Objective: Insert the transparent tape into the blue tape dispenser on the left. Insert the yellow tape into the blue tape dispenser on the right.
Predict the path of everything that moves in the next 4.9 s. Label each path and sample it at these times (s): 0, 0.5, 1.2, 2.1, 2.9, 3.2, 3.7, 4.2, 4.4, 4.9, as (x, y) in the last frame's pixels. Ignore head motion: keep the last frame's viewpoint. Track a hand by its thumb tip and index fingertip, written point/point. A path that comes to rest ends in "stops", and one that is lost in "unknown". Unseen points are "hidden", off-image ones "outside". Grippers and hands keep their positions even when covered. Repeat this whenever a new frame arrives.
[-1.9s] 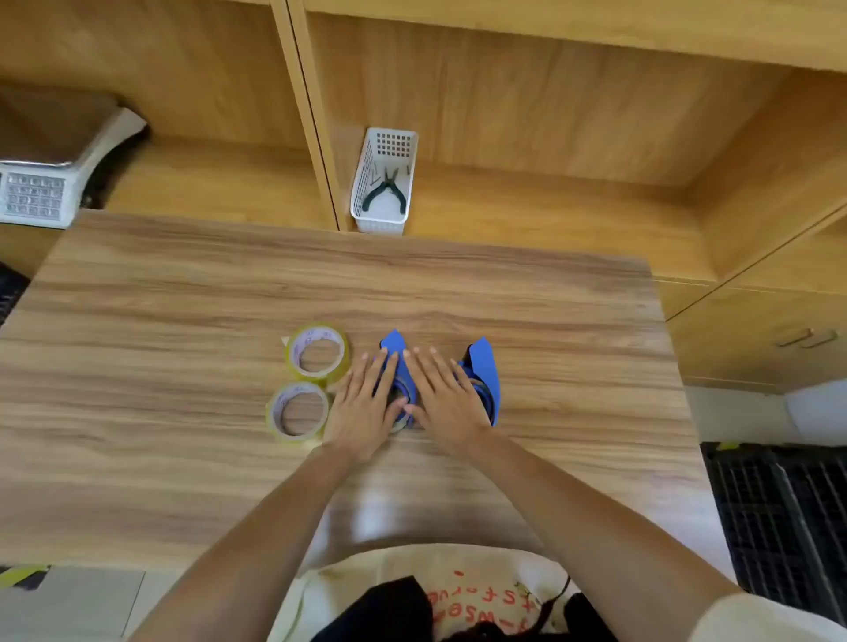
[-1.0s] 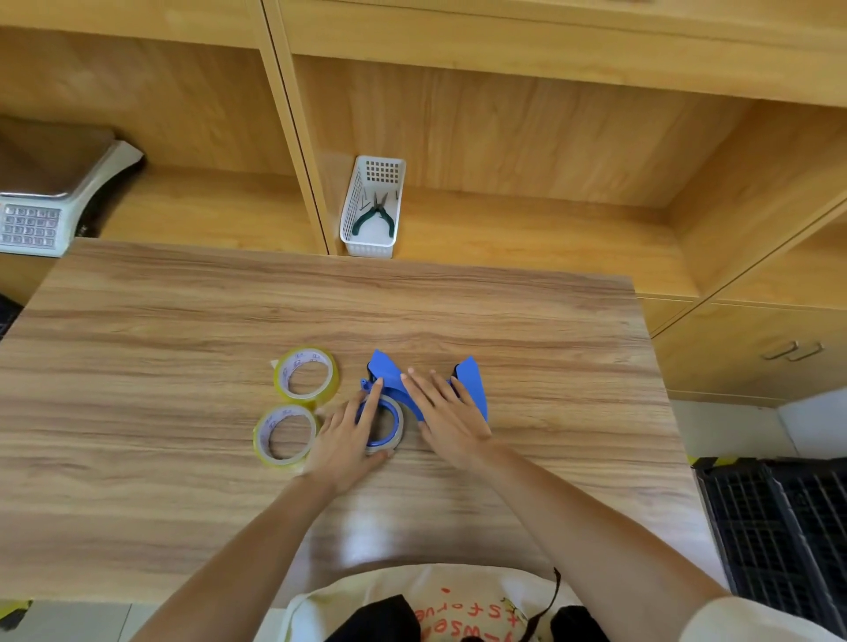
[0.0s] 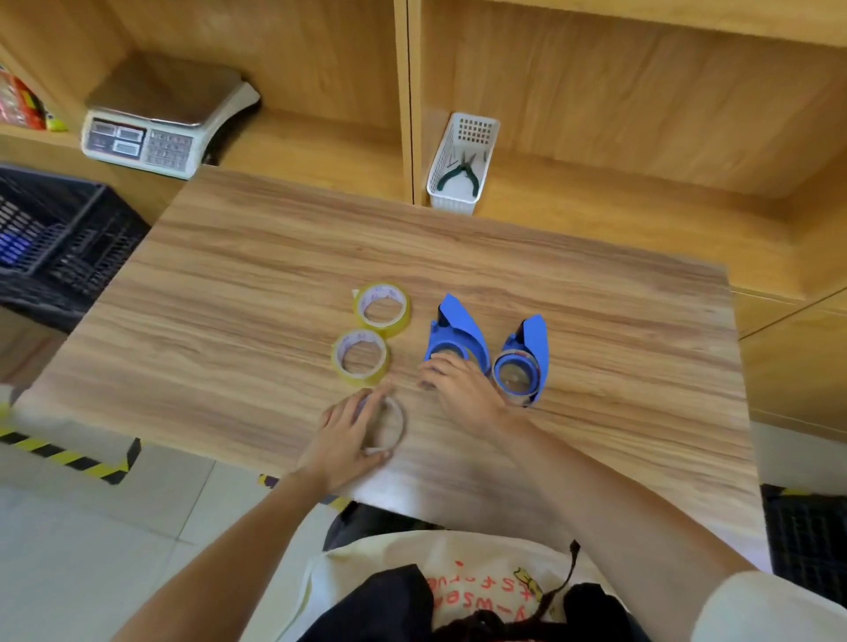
blue tape dispenser: (457, 338) (457, 338) (457, 338) (457, 338) (457, 338) (457, 338) (453, 335) (440, 334) (447, 338) (456, 328)
yellow tape roll: (360, 356) (360, 356) (360, 356) (360, 356) (360, 356) (360, 356) (360, 356) (364, 353) (368, 355) (443, 348)
nearly empty clear tape roll with red print: (515, 375) (515, 375) (522, 377) (518, 377) (531, 373) (472, 370) (370, 428) (368, 422) stops
left hand: (393, 451)/(382, 385) (427, 433)/(434, 376) (527, 395)/(521, 334) (530, 402)/(517, 346) (538, 404)/(530, 341) (484, 398)/(471, 332) (382, 458)/(381, 395) (337, 379)/(357, 370) (345, 378)/(368, 367) (412, 379)/(424, 372)
right hand: (442, 386)/(421, 376) (480, 394)/(451, 379) (561, 384)/(553, 366) (557, 385)/(566, 355) (561, 400)/(556, 373) (535, 375)/(525, 350) (446, 367)/(432, 350) (454, 351)/(447, 320) (472, 367)/(474, 336) (488, 366)/(488, 337)

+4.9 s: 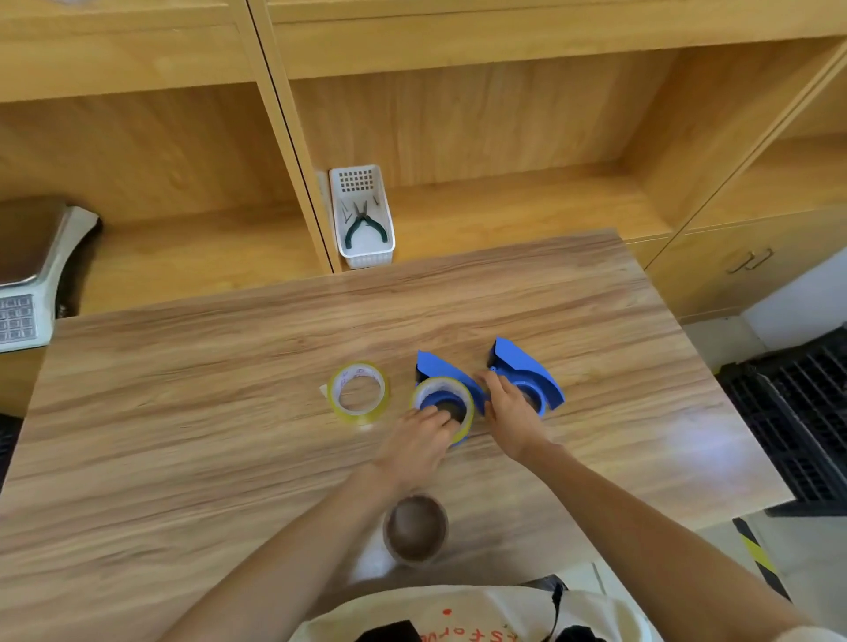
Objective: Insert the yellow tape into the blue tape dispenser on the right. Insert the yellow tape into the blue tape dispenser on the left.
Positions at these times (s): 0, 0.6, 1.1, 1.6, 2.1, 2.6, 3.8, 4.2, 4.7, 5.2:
blue tape dispenser: (447, 384) (445, 381) (440, 383) (450, 390) (450, 390) (450, 390) (450, 390) (438, 388) (431, 376) (425, 345)
blue tape dispenser: (524, 377) (524, 377) (524, 377) (524, 375) (523, 383) (524, 370) (542, 366) (537, 371) stops
yellow tape roll: (443, 408) (449, 413) (442, 412) (443, 416) (443, 416) (443, 416) (443, 416) (441, 415) (430, 406) (425, 383)
yellow tape roll: (359, 393) (359, 393) (359, 393) (358, 392) (451, 348) (541, 393) (555, 396) (537, 406) stops
left hand: (433, 456)/(441, 443) (448, 448)/(459, 410) (440, 452)/(441, 420) (345, 423)/(369, 397) (456, 396)/(454, 376) (546, 421)/(540, 400) (529, 416)/(518, 409) (403, 408)/(404, 397) (397, 417)/(398, 416) (441, 383)/(435, 364)
right hand: (494, 406)/(479, 378) (487, 405)/(472, 376) (483, 408)/(468, 382) (508, 401)/(495, 405) (547, 368)/(545, 369) (564, 366)/(563, 369) (529, 355)/(517, 340) (453, 399)/(452, 362) (443, 393)/(446, 358) (433, 373)/(430, 349)

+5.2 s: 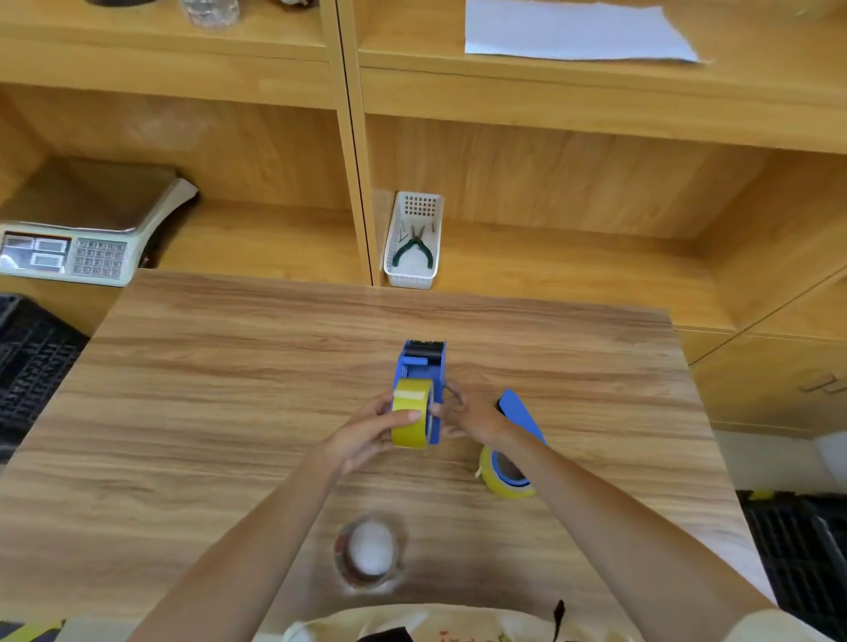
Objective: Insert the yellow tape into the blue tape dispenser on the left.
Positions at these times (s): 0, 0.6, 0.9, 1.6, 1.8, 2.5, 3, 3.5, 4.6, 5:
blue tape dispenser: (422, 377) (405, 385) (412, 388) (446, 429) (443, 426) (427, 408) (435, 415) (447, 416) (454, 403) (453, 397)
yellow tape roll: (413, 413) (403, 423) (406, 426) (426, 429) (424, 430) (423, 448) (427, 449) (428, 449) (429, 436) (431, 431)
left hand: (423, 418)/(428, 397) (417, 418)/(415, 401) (422, 409)/(421, 426) (430, 417)/(441, 409) (431, 413)/(438, 417) (443, 415)/(440, 428) (443, 430)/(445, 433) (452, 408)/(456, 428) (446, 431)/(450, 423) (446, 423)/(451, 416)
right hand: (426, 406)/(433, 381) (407, 409)/(408, 388) (416, 397)/(419, 394) (441, 389)/(444, 399) (436, 392)/(441, 397) (439, 404)/(443, 408) (454, 385)/(456, 391) (469, 367)/(472, 373) (474, 381)/(474, 388) (459, 375)/(443, 382)

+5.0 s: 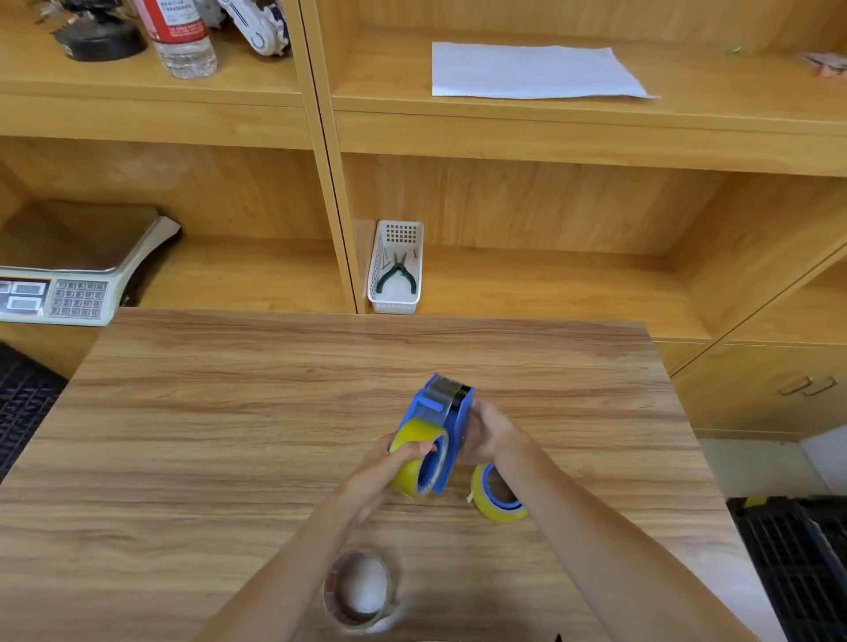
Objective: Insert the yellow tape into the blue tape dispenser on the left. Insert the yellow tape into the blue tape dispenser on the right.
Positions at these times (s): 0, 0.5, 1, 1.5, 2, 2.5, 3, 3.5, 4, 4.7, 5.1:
blue tape dispenser: (439, 422) (435, 411) (425, 424) (416, 441) (418, 444) (431, 443) stops
blue tape dispenser: (500, 483) (500, 483) (500, 483) (500, 483) (500, 483) (516, 459) (526, 458) (521, 445) (548, 418) (546, 417) (530, 429)
yellow tape roll: (420, 458) (422, 439) (419, 455) (408, 469) stops
yellow tape roll: (500, 492) (500, 492) (500, 492) (500, 492) (500, 492) (498, 489) (503, 487) (496, 477) (507, 447) (502, 442) (480, 452)
left hand: (432, 450)/(438, 441) (420, 404)/(433, 417) (407, 449)/(402, 428) (390, 459)/(387, 439) (394, 462)/(387, 442) (468, 464)/(461, 462) (502, 458)/(490, 454) (475, 428)/(481, 442) (525, 430)/(512, 434) (531, 458)/(527, 456) (499, 427)/(509, 437)
right hand: (445, 399)/(430, 407) (434, 394)/(425, 402) (428, 423)/(446, 403) (413, 440)/(435, 420) (442, 436)/(443, 423) (495, 447)/(483, 451) (515, 478)/(532, 443) (519, 468)/(523, 448) (518, 461)/(512, 436) (525, 437)/(515, 419) (523, 448)/(507, 429)

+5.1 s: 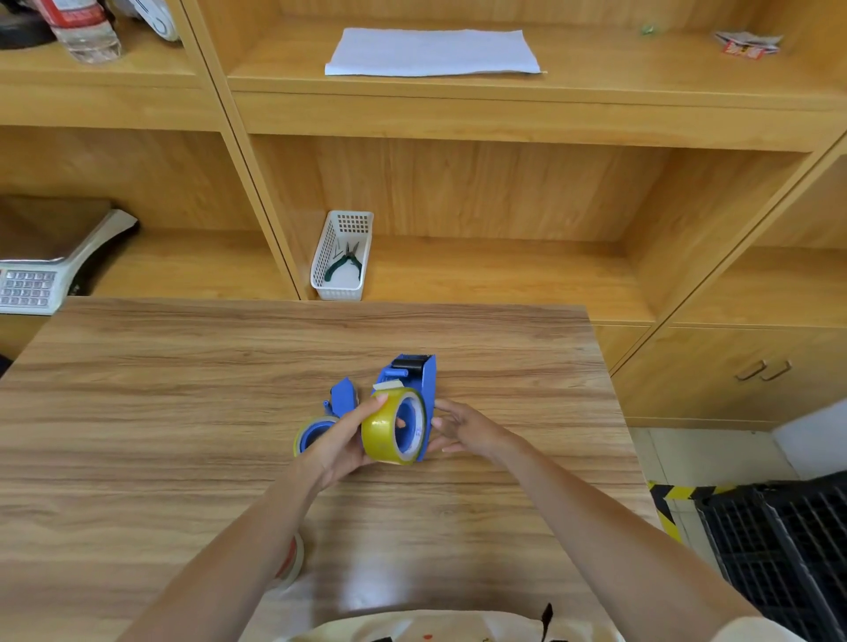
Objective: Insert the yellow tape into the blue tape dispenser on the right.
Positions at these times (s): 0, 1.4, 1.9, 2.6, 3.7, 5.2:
blue tape dispenser: (412, 394) (403, 400) (415, 398) (426, 405) (431, 404) (427, 421)
yellow tape roll: (393, 426) (401, 440) (413, 436) (422, 448) (417, 449) (415, 448)
left hand: (390, 395)/(408, 408) (410, 428)/(407, 429) (423, 407)/(424, 411) (436, 439)/(435, 434) (420, 414)/(436, 429) (412, 473)/(409, 425)
right hand: (430, 420)/(421, 403) (411, 392)/(417, 394) (427, 370)/(431, 373) (449, 344)/(448, 349) (441, 379)/(423, 388) (427, 416)/(443, 409)

